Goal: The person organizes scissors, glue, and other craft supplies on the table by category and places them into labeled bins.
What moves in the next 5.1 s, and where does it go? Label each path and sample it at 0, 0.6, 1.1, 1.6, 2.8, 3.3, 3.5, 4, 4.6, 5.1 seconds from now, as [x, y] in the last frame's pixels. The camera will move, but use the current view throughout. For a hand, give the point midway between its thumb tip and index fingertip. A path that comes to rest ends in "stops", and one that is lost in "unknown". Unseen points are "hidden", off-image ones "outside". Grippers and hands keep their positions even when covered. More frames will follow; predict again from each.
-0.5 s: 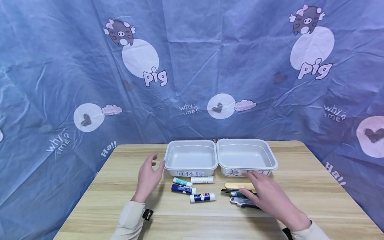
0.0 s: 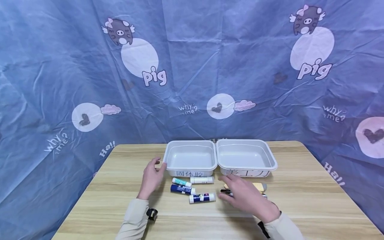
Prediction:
blue glue stick with white ends: [202, 198] [202, 198] [202, 198] [202, 197] [197, 187] [195, 180] [195, 177] [195, 172] [195, 169] [196, 165]
right hand: [223, 189] [210, 199] [212, 201] [212, 198] [208, 189] [204, 182] [204, 179] [204, 175] [204, 172] [204, 169]

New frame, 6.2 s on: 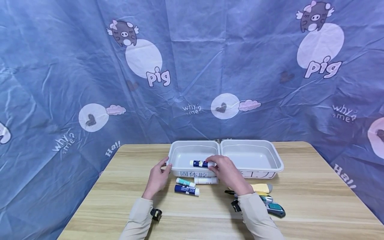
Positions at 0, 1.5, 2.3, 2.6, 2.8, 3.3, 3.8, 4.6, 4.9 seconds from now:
right hand: [211, 166] [214, 165] [209, 167] [204, 172] [201, 175] [195, 183] [193, 190] [194, 195] [195, 196]

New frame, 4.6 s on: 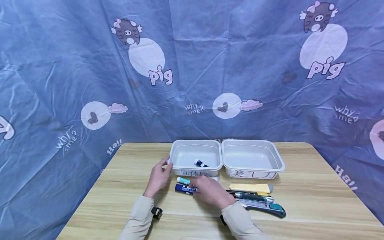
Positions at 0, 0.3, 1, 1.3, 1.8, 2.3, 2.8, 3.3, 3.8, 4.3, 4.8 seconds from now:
dark blue glue stick with blue cap: [187, 189] [187, 190] [189, 191] [188, 190] [188, 185] [189, 182] [190, 180] [192, 177] [196, 172] [201, 168] [204, 167]
right hand: [195, 194] [196, 195] [199, 195] [199, 192] [199, 188] [199, 185] [200, 182] [201, 180] [205, 175] [210, 172] [213, 171]

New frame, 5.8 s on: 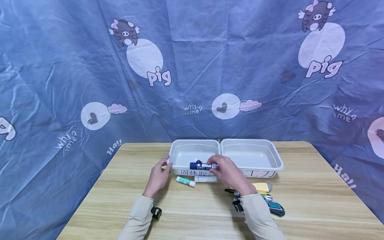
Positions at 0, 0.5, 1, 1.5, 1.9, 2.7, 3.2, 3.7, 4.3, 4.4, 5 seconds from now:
teal and white glue stick: [186, 181] [186, 181] [186, 181] [186, 181] [186, 181] [186, 181] [186, 181] [185, 181] [186, 182] [187, 183] [189, 189]
right hand: [212, 170] [212, 167] [213, 165] [213, 165] [213, 166] [203, 173] [193, 182] [193, 185] [194, 190] [195, 191] [199, 194]

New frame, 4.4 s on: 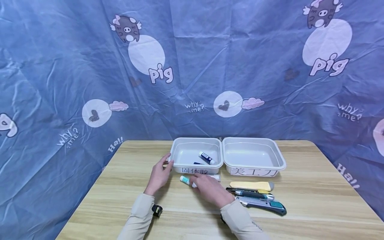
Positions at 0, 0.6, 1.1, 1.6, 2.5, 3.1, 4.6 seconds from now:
teal and white glue stick: [188, 182] [190, 187] [190, 187] [190, 184] [193, 172] [198, 166] [210, 159]
right hand: [196, 189] [200, 192] [200, 192] [199, 187] [202, 176] [206, 170] [219, 162]

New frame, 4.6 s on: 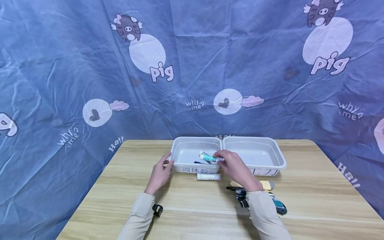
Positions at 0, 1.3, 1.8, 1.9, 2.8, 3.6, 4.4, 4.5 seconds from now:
white glue stick: [209, 177] [209, 177] [209, 177] [209, 177] [209, 177] [210, 177] [208, 185] [207, 188]
right hand: [219, 162] [220, 163] [220, 163] [220, 163] [217, 165] [214, 183] [209, 189] [209, 191]

